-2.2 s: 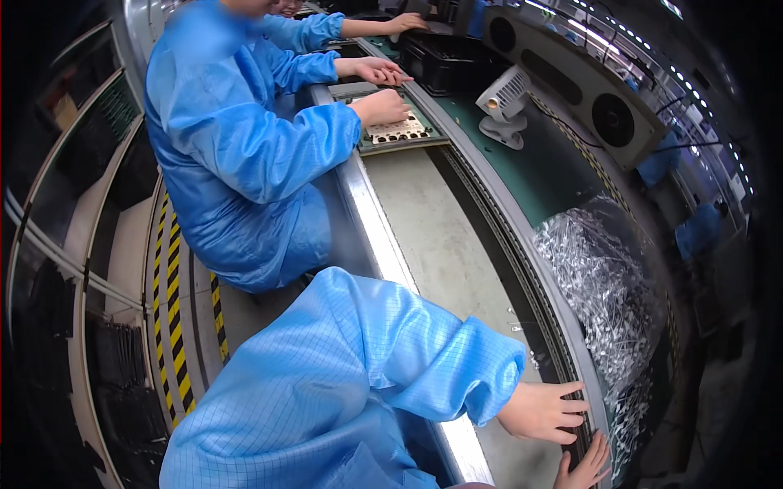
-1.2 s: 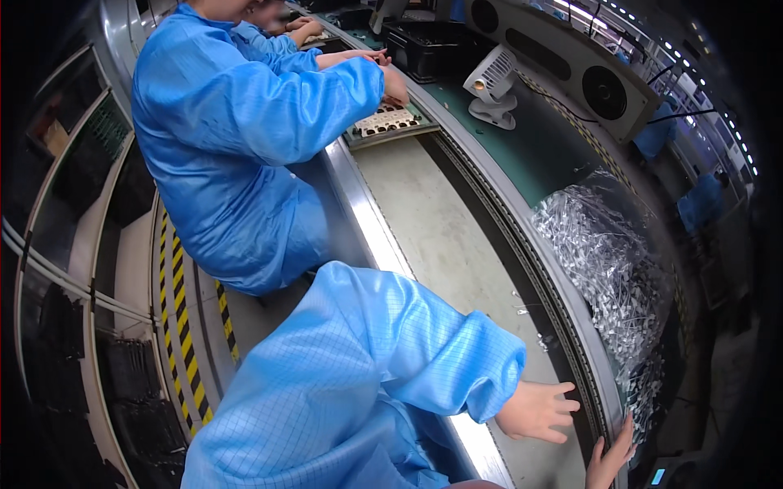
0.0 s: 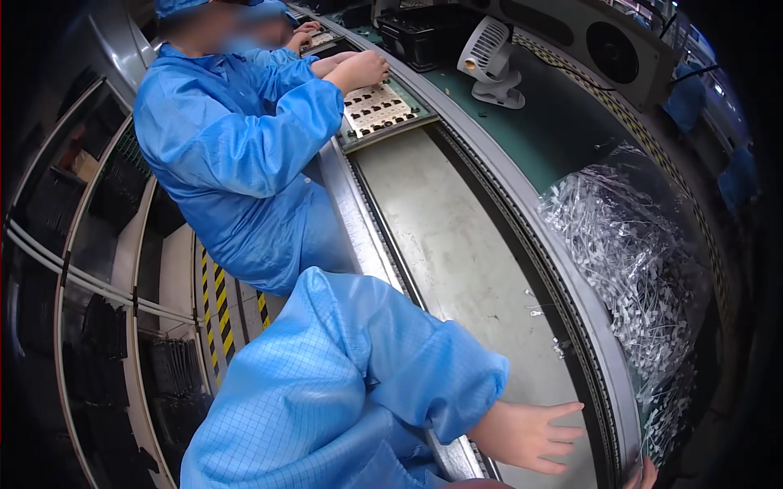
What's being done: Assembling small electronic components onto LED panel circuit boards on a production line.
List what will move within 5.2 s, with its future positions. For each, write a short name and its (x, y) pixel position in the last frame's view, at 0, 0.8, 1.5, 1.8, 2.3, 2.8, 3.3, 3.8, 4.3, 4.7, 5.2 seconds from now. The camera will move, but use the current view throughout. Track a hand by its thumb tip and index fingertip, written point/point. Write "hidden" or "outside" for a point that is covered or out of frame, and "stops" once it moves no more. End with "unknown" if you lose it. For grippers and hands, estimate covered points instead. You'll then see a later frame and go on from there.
white wire with connector: hidden (595, 461) (570, 464) (539, 467) (558, 464) (558, 460) (563, 459) (566, 457) hidden hidden hidden
left hand: (527, 462)/(560, 464) (548, 467)/(574, 456) (559, 464)/(563, 450) (551, 465)/(554, 452) (546, 457)/(550, 449) (545, 460)/(549, 449) (548, 459)/(553, 450) (551, 460)/(556, 448) (544, 469)/(550, 458) (545, 468)/(547, 455) (550, 467)/(556, 455)
right hand: (638, 472)/(646, 461) (597, 484)/(619, 474) (570, 468)/(583, 462) (567, 475)/(574, 462) (549, 466)/(561, 463) (550, 463)/(565, 459) (557, 463)/(573, 456) (559, 461)/(577, 454) (548, 473)/(561, 466) (547, 470)/(557, 458) (555, 470)/(559, 461)

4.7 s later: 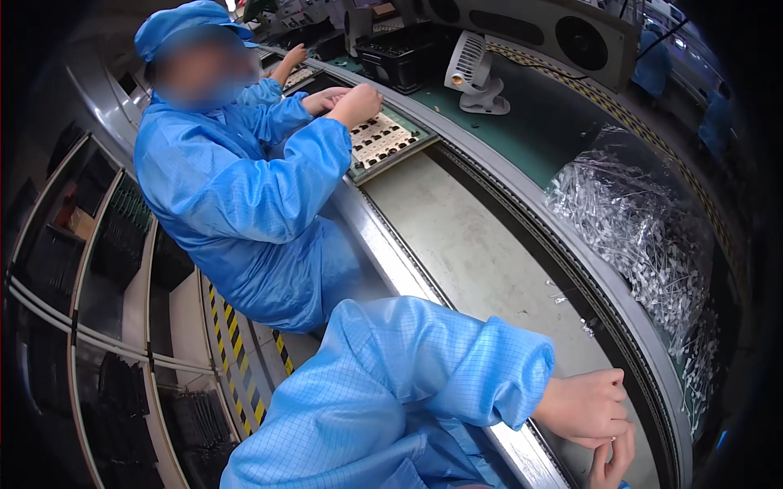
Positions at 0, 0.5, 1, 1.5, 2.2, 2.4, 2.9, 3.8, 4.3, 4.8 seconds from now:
left hand: (601, 438)/(600, 424) (606, 435)/(609, 422) (609, 438)/(609, 424) (603, 443)/(605, 427) (601, 435)/(603, 423) (602, 436)/(606, 424) (605, 417)/(611, 411) (618, 376)/(625, 377) (622, 396)/(624, 395) (620, 402)/(625, 403)
right hand: (602, 440)/(608, 427) (610, 437)/(612, 429) (614, 439)/(612, 434) (605, 442)/(604, 436) (606, 436)/(607, 435) (617, 426)/(619, 424) (626, 422)/(626, 419) (684, 394)/(688, 392) (712, 411)/(721, 399) (705, 417)/(712, 405)

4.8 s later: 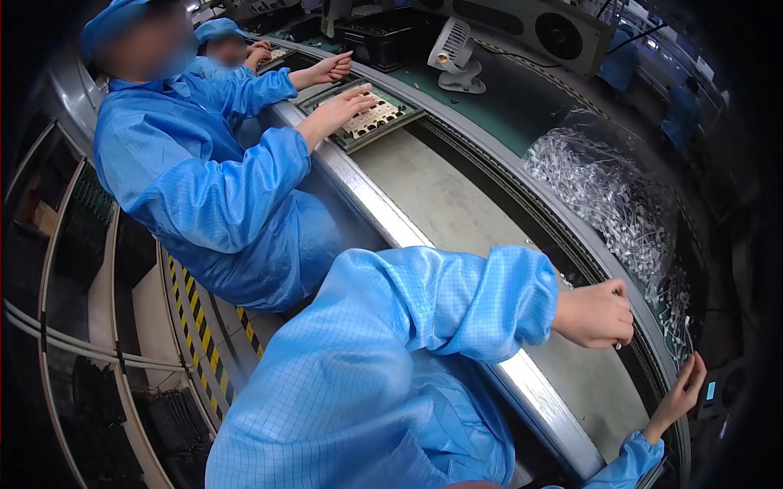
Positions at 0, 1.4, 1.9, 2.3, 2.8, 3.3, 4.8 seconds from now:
white wire with connector: (690, 339) (659, 333) (657, 334) hidden hidden hidden (620, 212)
left hand: (609, 345)/(615, 345) (387, 111)/(380, 104) (340, 100)/(341, 99) (345, 90)/(340, 90) (355, 95)/(346, 96) (367, 102)/(373, 115) (529, 193)/(530, 190)
right hand: (690, 363)/(693, 353) (667, 345)/(668, 343) (669, 347)/(670, 343) (685, 329)/(684, 330) (676, 370)/(675, 372) (663, 392)/(666, 397) (630, 230)/(630, 224)

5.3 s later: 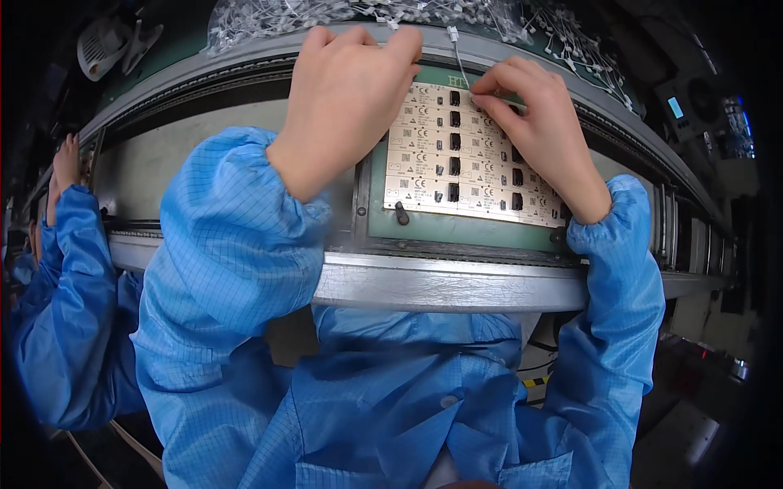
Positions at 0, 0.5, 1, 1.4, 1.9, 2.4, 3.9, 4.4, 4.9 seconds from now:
green carrier tray with LED circuit panel: (471, 156) (471, 156) (471, 156) (471, 156) (495, 152) (541, 145) stops
white wire with connector: (396, 32) (404, 33) (395, 30) (441, 62) hidden hidden (489, 60) (489, 68) (486, 70)
white wire with connector: (460, 61) (465, 59) (464, 62) (457, 67) hidden hidden (532, 85) stops
left hand: (413, 68)/(406, 63) (416, 73)/(412, 69) (407, 72)/(401, 69) (442, 106)/(433, 102) (415, 61)/(414, 57) (512, 67)/(512, 67) (488, 83)/(488, 78) (482, 99)/(479, 96) (479, 112)/(484, 108)
right hand: (483, 95)/(484, 86) (480, 101)/(483, 98) (483, 105)/(481, 101) (510, 121)/(483, 102) (603, 141)/(586, 101) (622, 140)/(609, 119) (657, 95)/(660, 88) (648, 98)/(649, 88) (652, 100)/(652, 91)

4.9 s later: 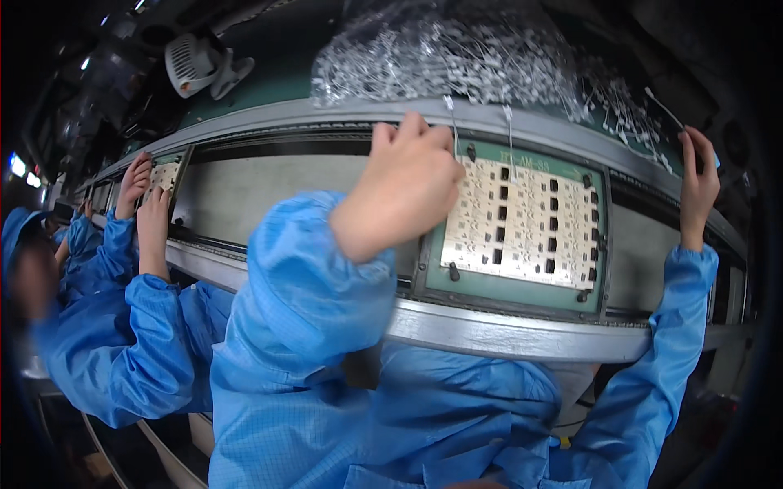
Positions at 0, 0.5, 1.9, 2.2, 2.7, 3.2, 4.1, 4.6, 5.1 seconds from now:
white wire with connector: (666, 109) (592, 100) (562, 151) stops
white wire with connector: hidden hidden (480, 21) (511, 76) (509, 98) (497, 105) (466, 122) (459, 141) (460, 146)
left hand: (440, 181)/(453, 174) (436, 113)/(443, 106) (468, 54)/(478, 45) (492, 92)/(502, 86) (492, 102)/(501, 97) (481, 117)/(486, 110) (458, 171)/(458, 167) (444, 178)/(441, 174) (443, 183)/(446, 178)
right hand: (684, 139)/(684, 127) (614, 141)/(608, 130) (564, 186)/(569, 185) (566, 183)/(568, 182) (583, 202)/(563, 189) (656, 153)/(652, 144) (673, 127)/(679, 135) (681, 124)/(681, 125) (677, 124)/(677, 128)

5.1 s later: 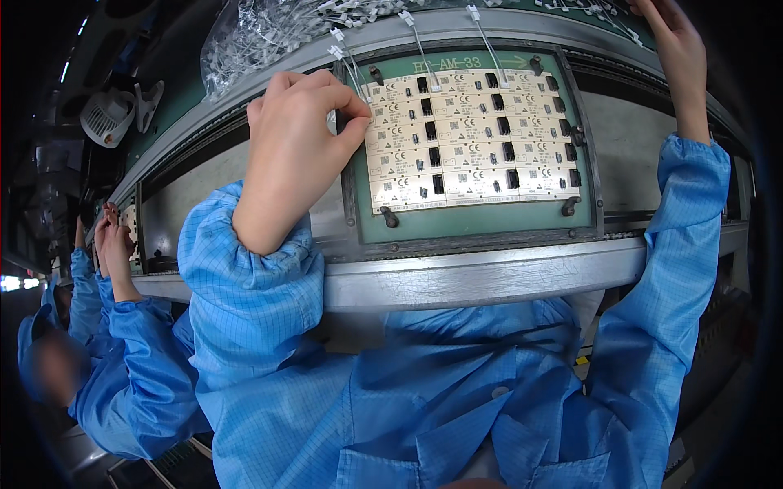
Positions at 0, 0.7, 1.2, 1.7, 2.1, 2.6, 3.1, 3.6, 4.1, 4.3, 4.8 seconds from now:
white wire with connector: hidden hidden hidden outside outside (493, 41) (503, 52) stops
white wire with connector: hidden hidden hidden hidden hidden (345, 30) (331, 32) (327, 23) (356, 54) (357, 82) (362, 97)
left hand: (355, 124)/(356, 118) (350, 117)/(354, 114) (356, 121)/(350, 117) outside outside (332, 39)/(331, 31) (333, 44)/(327, 40) (330, 58)/(329, 44) (365, 106)/(365, 101) (361, 136)/(363, 132) (357, 145)/(360, 136)
right hand: outside outside outside outside outside (509, 79)/(506, 68) (527, 102)/(524, 91) (543, 119)/(533, 105) outside outside outside

